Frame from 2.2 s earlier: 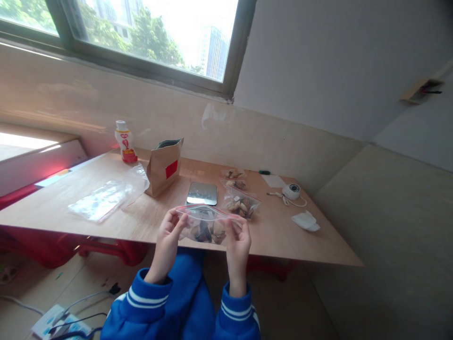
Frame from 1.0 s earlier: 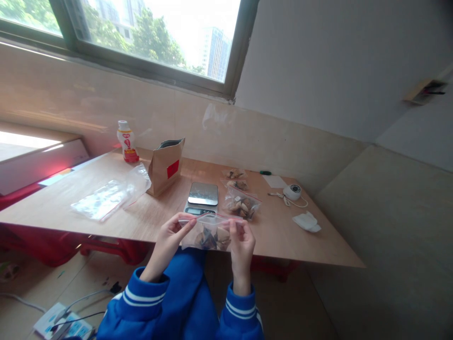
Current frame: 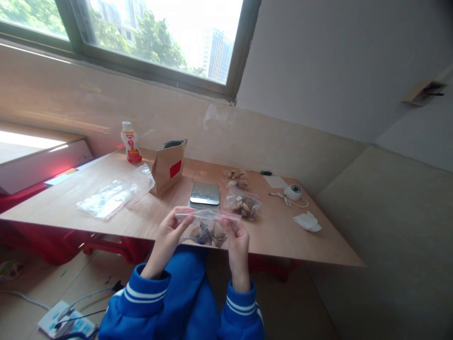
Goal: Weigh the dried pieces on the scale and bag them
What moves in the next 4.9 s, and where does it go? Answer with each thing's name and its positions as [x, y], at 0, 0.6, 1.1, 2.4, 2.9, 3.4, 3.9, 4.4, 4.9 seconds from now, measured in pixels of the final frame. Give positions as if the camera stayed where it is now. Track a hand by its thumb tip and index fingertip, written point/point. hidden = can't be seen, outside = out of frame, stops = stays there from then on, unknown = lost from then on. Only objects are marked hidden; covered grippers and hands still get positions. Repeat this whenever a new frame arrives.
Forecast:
left hand: [193, 216]/[193, 212] [192, 216]/[190, 217] [199, 221]/[198, 219] [196, 222]/[196, 220] [197, 222]/[197, 223] [198, 220]/[197, 222] [194, 218]/[193, 217] stops

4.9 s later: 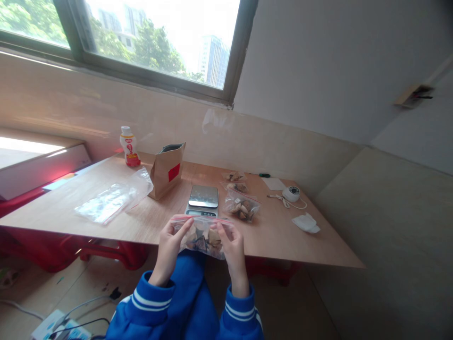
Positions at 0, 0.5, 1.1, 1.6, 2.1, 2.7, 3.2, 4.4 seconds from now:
left hand: [193, 220]/[191, 218] [196, 224]/[195, 223] [199, 226]/[199, 228] [199, 228]/[201, 219] [199, 226]/[199, 227] [200, 224]/[200, 223] [197, 223]/[197, 220] [196, 222]/[196, 220]
right hand: [219, 223]/[213, 225] [219, 225]/[218, 224] [223, 225]/[222, 226] [217, 229]/[216, 219] [216, 227]/[214, 228] [217, 225]/[215, 228] [214, 224]/[211, 225] [213, 224]/[211, 224]

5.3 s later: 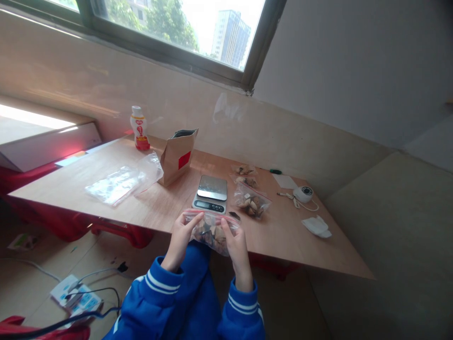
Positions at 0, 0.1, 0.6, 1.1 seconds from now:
left hand: [204, 213]/[202, 212] [203, 213]/[201, 212] [206, 214]/[206, 212] [210, 218]/[209, 218]

